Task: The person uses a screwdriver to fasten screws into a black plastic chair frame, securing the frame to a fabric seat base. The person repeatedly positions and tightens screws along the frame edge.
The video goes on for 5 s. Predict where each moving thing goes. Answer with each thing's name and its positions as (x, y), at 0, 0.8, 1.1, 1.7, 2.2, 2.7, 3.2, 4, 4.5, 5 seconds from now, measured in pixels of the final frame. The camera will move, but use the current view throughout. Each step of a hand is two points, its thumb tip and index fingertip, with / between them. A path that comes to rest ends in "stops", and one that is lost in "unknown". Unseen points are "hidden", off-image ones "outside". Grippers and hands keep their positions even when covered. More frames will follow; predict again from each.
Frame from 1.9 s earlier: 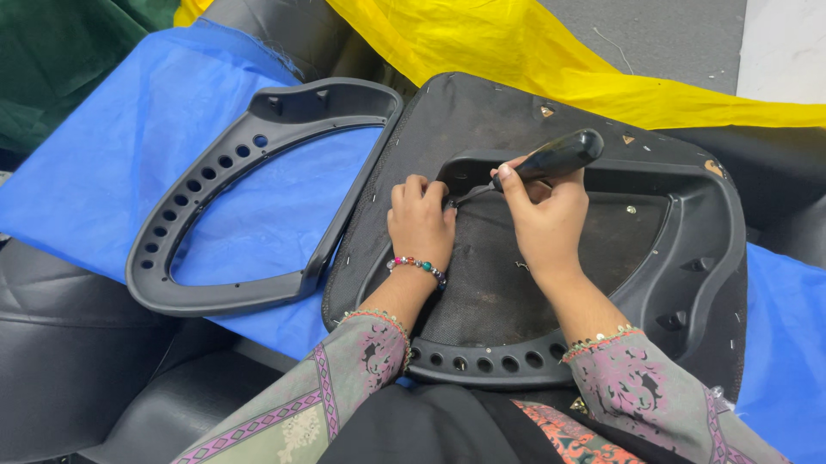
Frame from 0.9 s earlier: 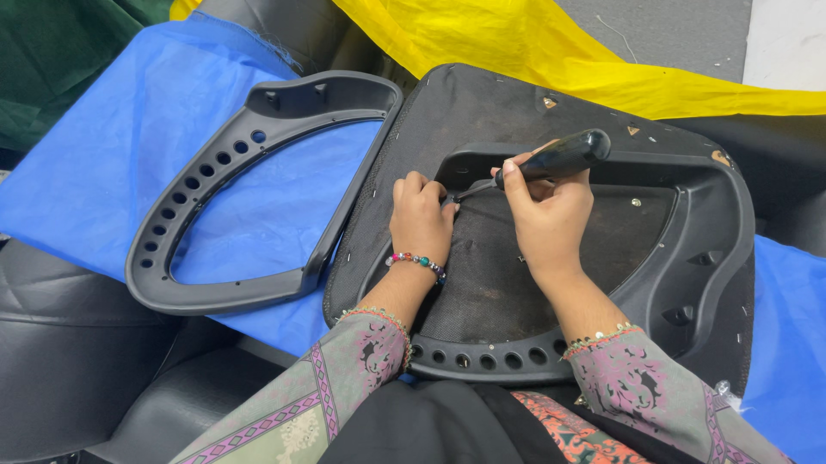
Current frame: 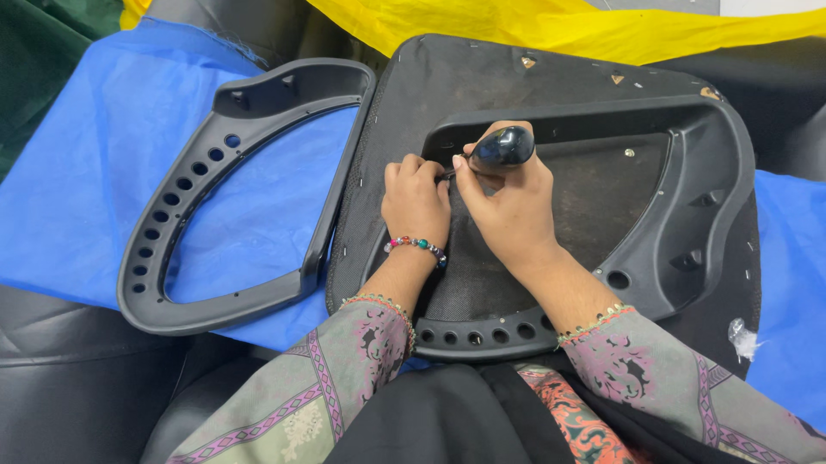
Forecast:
black-handled screwdriver: (496, 152) (446, 122) (479, 129) (517, 131) (492, 134) (473, 150) (483, 159) (478, 137) (509, 176) (525, 201)
black plastic chair frame with holes: (600, 120) (583, 121) (589, 115) (596, 115) (592, 116) (592, 117) (591, 117) (589, 117) (589, 119) (582, 120)
left hand: (445, 183)/(441, 175) (436, 183)/(431, 168) (438, 180)/(434, 172) (432, 188)/(430, 184) (434, 194)/(433, 185) (432, 196)/(430, 182) (434, 195)/(431, 186) stops
right hand: (456, 161)/(478, 147) (420, 150)/(442, 124) (440, 151)/(467, 131) (472, 151)/(506, 114) (450, 157)/(481, 118) (435, 167)/(461, 145) (441, 172)/(464, 151) (442, 165)/(462, 131) (461, 184)/(484, 155) (481, 194)/(517, 166)

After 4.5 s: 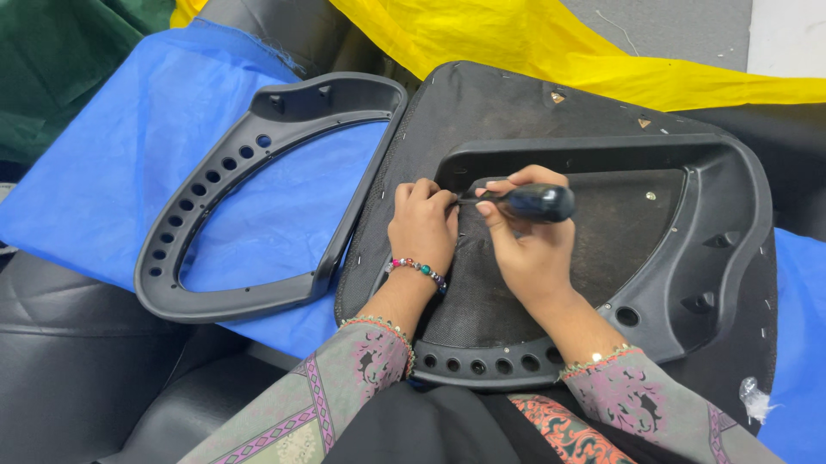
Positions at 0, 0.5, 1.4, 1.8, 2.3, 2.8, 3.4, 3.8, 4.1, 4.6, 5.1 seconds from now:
black-handled screwdriver: (529, 202) (543, 228) (523, 254) (539, 246) (596, 217) (590, 215) (532, 178) (568, 171) (556, 166) (546, 169) (543, 166)
black plastic chair frame with holes: (612, 155) (604, 155) (624, 160) (621, 160) (618, 161) (623, 160) stops
right hand: (482, 206)/(507, 181) (501, 218)/(539, 194) (484, 248)/(521, 211) (491, 237)/(502, 212) (546, 207)/(561, 189) (542, 201)/(555, 185) (520, 198)/(531, 180) (508, 186)/(519, 176) (490, 192)/(505, 180) stops

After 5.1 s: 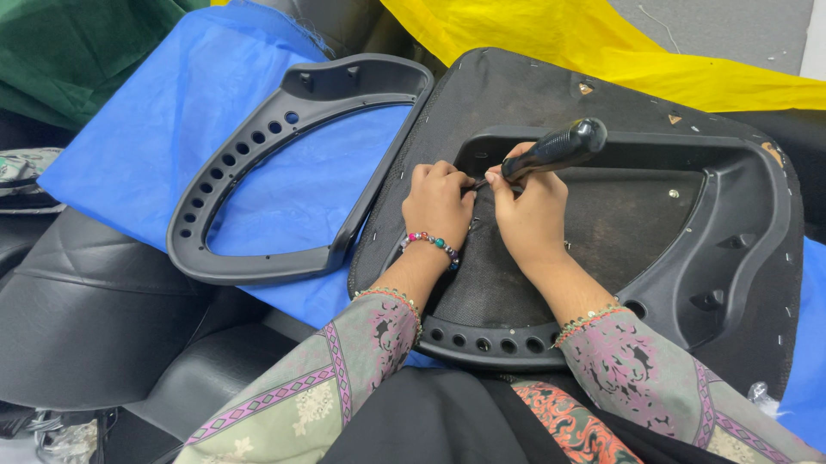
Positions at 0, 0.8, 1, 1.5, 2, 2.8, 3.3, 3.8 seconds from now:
black-handled screwdriver: (549, 152) (527, 156) (507, 155) (496, 142) (519, 142) (496, 130) (507, 128) (486, 130)
left hand: (472, 197)/(472, 187) (473, 196)/(471, 187) (471, 195)/(469, 186) (471, 192)/(467, 188) (473, 184)/(471, 170) (470, 183)/(467, 176) stops
right hand: (493, 172)/(505, 160) (485, 175)/(494, 164) (481, 179)/(486, 167) (474, 175)/(485, 165) (480, 170)/(490, 155) (465, 157)/(482, 142) (473, 152)/(484, 135) (454, 163)/(475, 143)

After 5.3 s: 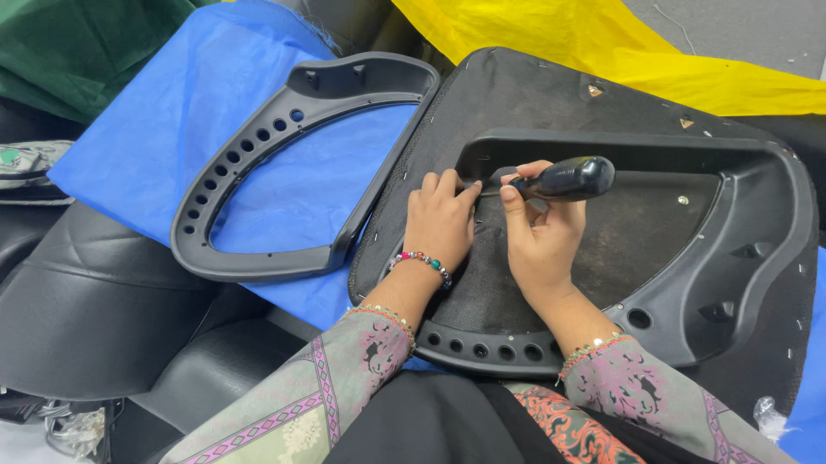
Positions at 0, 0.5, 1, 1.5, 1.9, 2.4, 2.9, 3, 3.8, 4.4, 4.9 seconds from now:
black-handled screwdriver: (558, 180) (542, 155) (550, 174) (577, 174) (591, 179) (544, 195) (536, 192) (519, 179) (487, 159) (557, 227) (552, 175)
right hand: (505, 191)/(522, 173) (497, 166)/(517, 143) (500, 181)/(526, 158) (525, 177)/(561, 156) (540, 178)/(575, 156) (490, 193)/(523, 161) (482, 194)/(508, 164) (476, 188)/(496, 160) (464, 173)/(481, 163) (508, 219)/(528, 191) (505, 181)/(528, 155)

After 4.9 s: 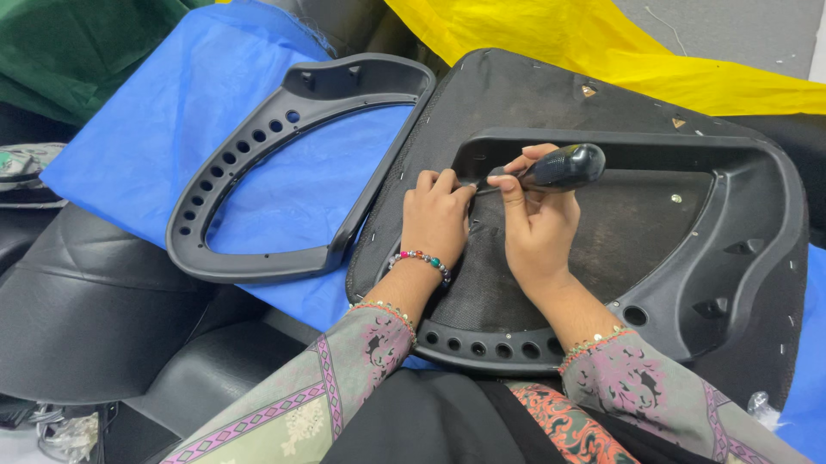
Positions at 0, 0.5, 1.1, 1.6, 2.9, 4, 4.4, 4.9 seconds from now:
black-handled screwdriver: (550, 171) (546, 167) (547, 194) (527, 202) (553, 180) (575, 179) (565, 183) (549, 179)
right hand: (503, 178)/(525, 152) (496, 172)/(519, 145) (496, 188)/(520, 163) (482, 198)/(498, 178) (498, 185)/(513, 174) (507, 180)/(529, 169) (501, 181)/(517, 173) (490, 179)/(502, 172)

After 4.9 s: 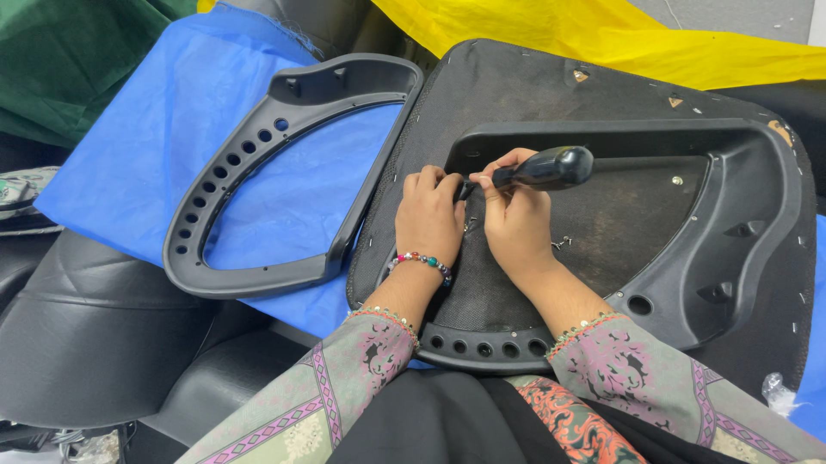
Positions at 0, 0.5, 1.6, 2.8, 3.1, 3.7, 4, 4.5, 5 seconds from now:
black-handled screwdriver: (542, 170) (469, 120) (553, 171) (544, 145) (549, 148) (494, 125) (500, 126) (512, 132) (498, 135)
left hand: (462, 206)/(458, 180) (462, 203)/(443, 168) (461, 198)/(435, 169) (451, 183)/(449, 181) (452, 180)/(451, 180) (444, 182)/(448, 181) (445, 185)/(448, 181) (447, 186)/(453, 184) (454, 178)/(446, 182)
right hand: (482, 174)/(493, 166) (446, 161)/(462, 143) (495, 174)/(512, 150) (487, 168)/(511, 135) (489, 170)/(513, 137) (467, 161)/(476, 143) (457, 152)/(479, 136) (476, 165)/(498, 120) (466, 162)/(489, 134)

